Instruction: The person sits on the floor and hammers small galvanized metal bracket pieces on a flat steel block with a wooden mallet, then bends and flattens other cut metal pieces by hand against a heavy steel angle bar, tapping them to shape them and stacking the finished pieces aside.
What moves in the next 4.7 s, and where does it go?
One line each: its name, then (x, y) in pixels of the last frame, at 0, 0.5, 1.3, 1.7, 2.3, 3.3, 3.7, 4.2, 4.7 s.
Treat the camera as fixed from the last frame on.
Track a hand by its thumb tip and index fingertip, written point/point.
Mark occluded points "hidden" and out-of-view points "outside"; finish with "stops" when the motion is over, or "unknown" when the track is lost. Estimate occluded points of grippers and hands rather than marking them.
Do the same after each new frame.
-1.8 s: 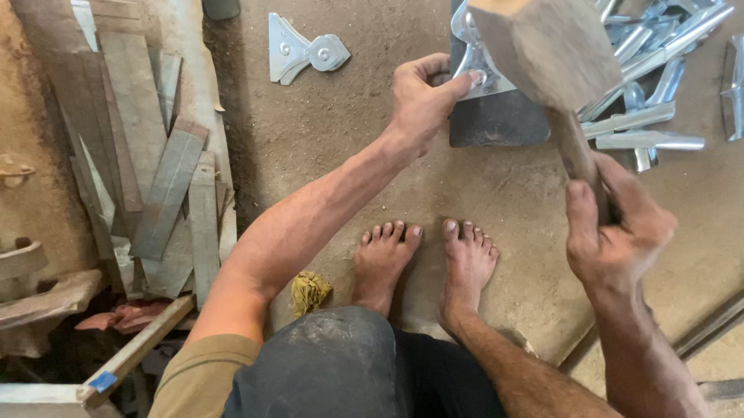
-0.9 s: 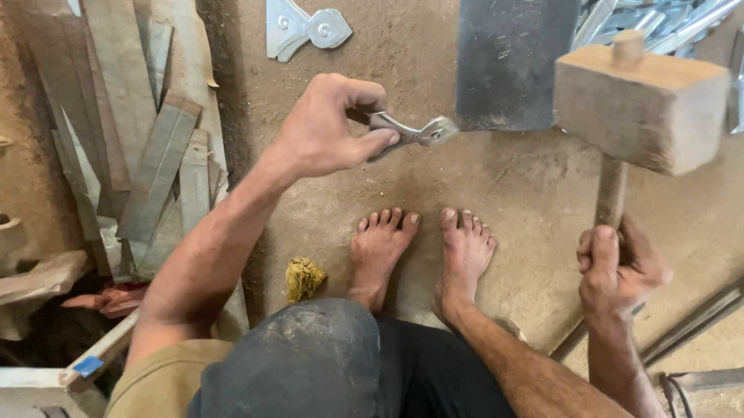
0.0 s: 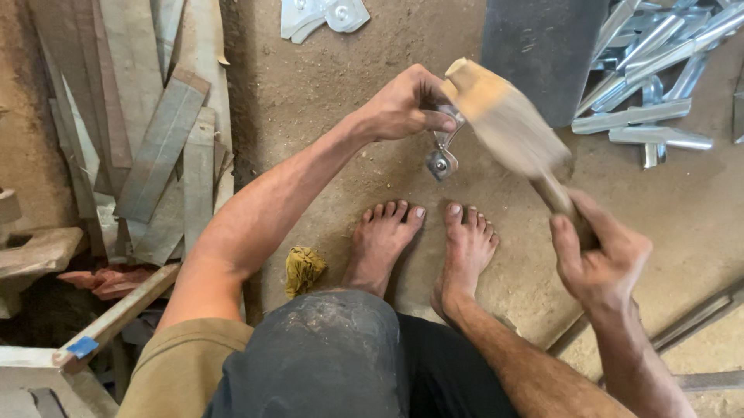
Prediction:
wooden mallet: (521, 142) (550, 144) (539, 133) (536, 104) (555, 82) (560, 114) (543, 143) (572, 172) (572, 134)
galvanized spade-tipped bracket: (444, 139) (448, 139) (473, 127) (470, 116) (467, 95) (455, 62) (481, 59) (478, 80) (472, 92)
left hand: (452, 129)/(462, 116) (453, 132)/(469, 113) (456, 111)/(458, 83) (459, 99)/(464, 77) (454, 78)/(456, 60) (447, 85)/(439, 77) (464, 82)/(457, 71) (460, 99)/(453, 89) (456, 113)/(446, 105)
right hand: (568, 223)/(578, 196) (581, 225)/(583, 198) (577, 210)/(589, 184) (569, 197)/(574, 175) (582, 183)/(585, 164) (587, 210)/(591, 194) (579, 228)/(584, 212) (588, 251)/(586, 236) (584, 239)/(582, 228)

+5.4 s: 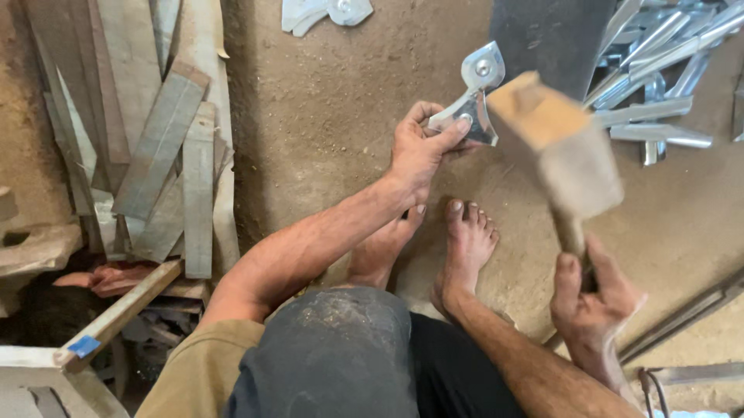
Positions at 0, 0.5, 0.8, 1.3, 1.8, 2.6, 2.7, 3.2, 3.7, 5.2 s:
wooden mallet: (561, 163) (578, 128) (612, 129) (577, 117) (539, 144) (564, 128) (532, 141) (549, 122) (564, 26) (532, 150)
galvanized spade-tipped bracket: (474, 98) (471, 97) (485, 91) (484, 131) (480, 134) (453, 125) (449, 130) (450, 125) (450, 161) (450, 72)
left hand: (461, 121)/(449, 115) (462, 126)/(451, 124) (493, 69)/(489, 50) (462, 113)/(461, 98) (465, 108)/(465, 96) (469, 108)/(474, 70) (471, 105)/(475, 67) (467, 104)/(473, 62) (451, 157)/(462, 108) (464, 100)/(460, 93)
right hand: (573, 250)/(579, 228) (581, 232)/(583, 215) (596, 231)/(592, 219) (588, 223)/(592, 200) (568, 218)/(573, 195) (585, 217)/(592, 193) (569, 214)/(583, 189) (578, 208)/(585, 184) (506, 159)/(526, 127) (545, 238)/(542, 254)

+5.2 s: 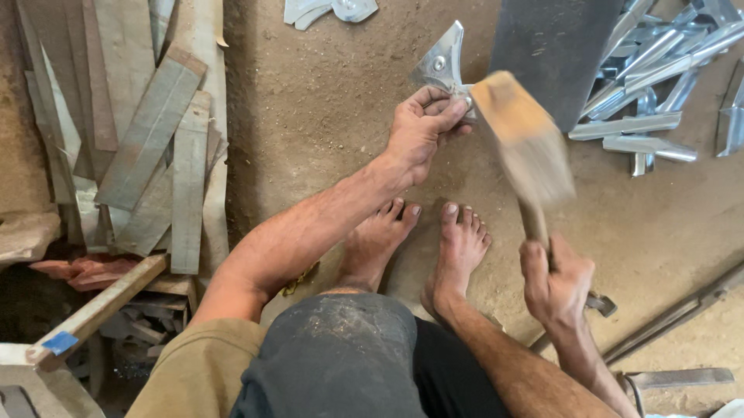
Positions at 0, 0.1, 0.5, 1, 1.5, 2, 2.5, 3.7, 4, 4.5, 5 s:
wooden mallet: (525, 157) (532, 145) (552, 175) (540, 161) (540, 186) (564, 177) (530, 164) (595, 155) (619, 144) (557, 103) (596, 99)
galvanized spade-tipped bracket: (448, 75) (449, 75) (451, 75) (454, 91) (460, 98) (463, 98) (454, 89) (477, 51) (490, 57) (494, 74) (507, 71)
left hand: (460, 105)/(456, 98) (461, 105)/(456, 98) (461, 108)/(457, 99) (460, 120)/(453, 112) (464, 128)/(456, 117) (463, 130)/(458, 117) (457, 126)/(452, 115) (483, 71)/(458, 31) (494, 50)/(492, 4) (501, 70)/(496, 51) (509, 75)/(494, 47)
right hand: (534, 243)/(530, 259) (538, 239)/(532, 256) (546, 249)/(541, 257) (551, 247)/(546, 265) (553, 256)/(551, 263) (563, 257)/(551, 271) (551, 256)/(545, 272) (566, 250)/(547, 253) (571, 244)/(548, 249) (548, 214)/(535, 230) (565, 193)/(552, 212)

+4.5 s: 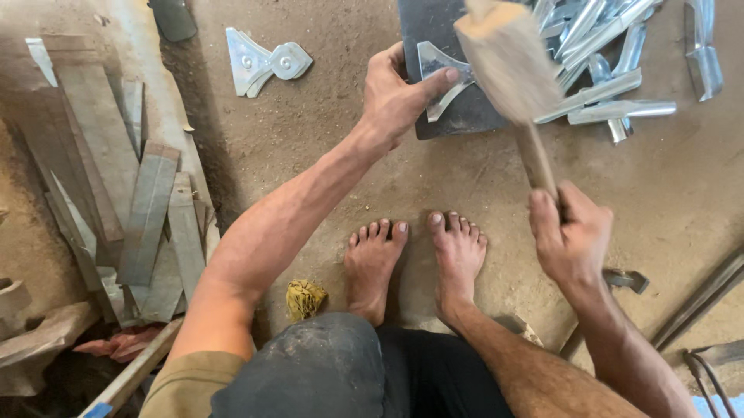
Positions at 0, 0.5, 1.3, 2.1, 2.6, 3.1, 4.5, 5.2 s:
wooden mallet: (517, 91) (544, 80) (537, 170) (612, 99) (519, 70) (529, 67) (578, 93) (503, 152)
galvanized spade-tipped bracket: (451, 79) (463, 72) (479, 64) (465, 58) (435, 69) (426, 72) (426, 110) (442, 151)
left hand: (455, 74)/(448, 57) (464, 77)/(446, 54) (465, 70)/(458, 49) (466, 66)/(400, 32) (438, 73)/(410, 39) (425, 76)/(416, 43) (436, 84)/(379, 20) (421, 122)/(424, 118)
right hand: (546, 198)/(541, 217) (549, 176)/(544, 197) (554, 246)/(551, 260) (587, 218)/(560, 232) (540, 185)/(524, 204) (536, 182)/(522, 204) (562, 211)/(540, 226) (542, 218)/(558, 183)

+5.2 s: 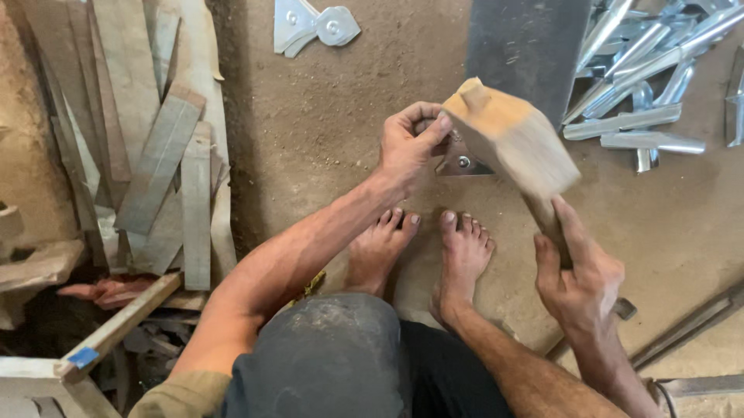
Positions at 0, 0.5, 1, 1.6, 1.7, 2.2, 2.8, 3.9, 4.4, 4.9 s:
wooden mallet: (523, 163) (536, 144) (543, 173) (556, 149) (547, 172) (547, 140) (542, 146) (560, 155) (540, 144) (622, 146)
galvanized spade-tipped bracket: (460, 151) (456, 146) (452, 150) (449, 133) (448, 130) (460, 116) (460, 121) (455, 127) (460, 126) (468, 99)
left hand: (446, 118)/(449, 115) (451, 119)/(453, 116) (453, 121)/(456, 118) (453, 122)/(451, 113) (455, 121)/(452, 103) (463, 111)/(472, 49) (462, 122)/(463, 36) (459, 126)/(462, 32) (455, 106)/(491, 23) (467, 91)/outside
right hand: (548, 234)/(572, 202) (554, 235)/(576, 202) (561, 234)/(582, 205) (570, 240)/(593, 203) (569, 243)/(591, 209) (567, 232)/(589, 202) (567, 235)/(587, 205) (576, 240)/(595, 205) (570, 238)/(590, 212) (602, 238)/(619, 213)

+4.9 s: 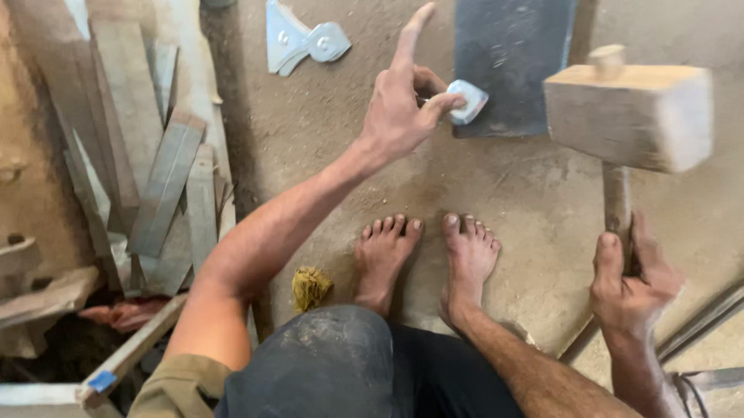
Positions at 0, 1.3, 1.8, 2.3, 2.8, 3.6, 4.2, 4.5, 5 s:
wooden mallet: (623, 137) (621, 90) (584, 152) (638, 127) (602, 116) (620, 178) stops
galvanized spade-tipped bracket: (463, 102) (466, 78) (454, 84) (465, 82) (469, 79) (316, 41) hidden hidden hidden
stack of galvanized brackets: (302, 42) hidden hidden hidden hidden (306, 42) (498, 146) (528, 80) (512, 91)
left hand: (461, 95)/(425, 2) (476, 75)/(450, 31) (471, 81)/(449, 32) (481, 79)/(443, 32) (486, 75)/(447, 29) (305, 61)/(302, 24) (454, 144)/(438, 113) (477, 112)/(483, 27) (484, 128)/(474, 17)
right hand: (610, 231)/(626, 205) (584, 197)/(588, 172) (552, 226)/(557, 210) (567, 227)/(599, 205) (556, 219)/(594, 196) (592, 237)/(602, 225) (441, 154)/(466, 113) (459, 91)/(489, 48) (454, 90)/(473, 54)

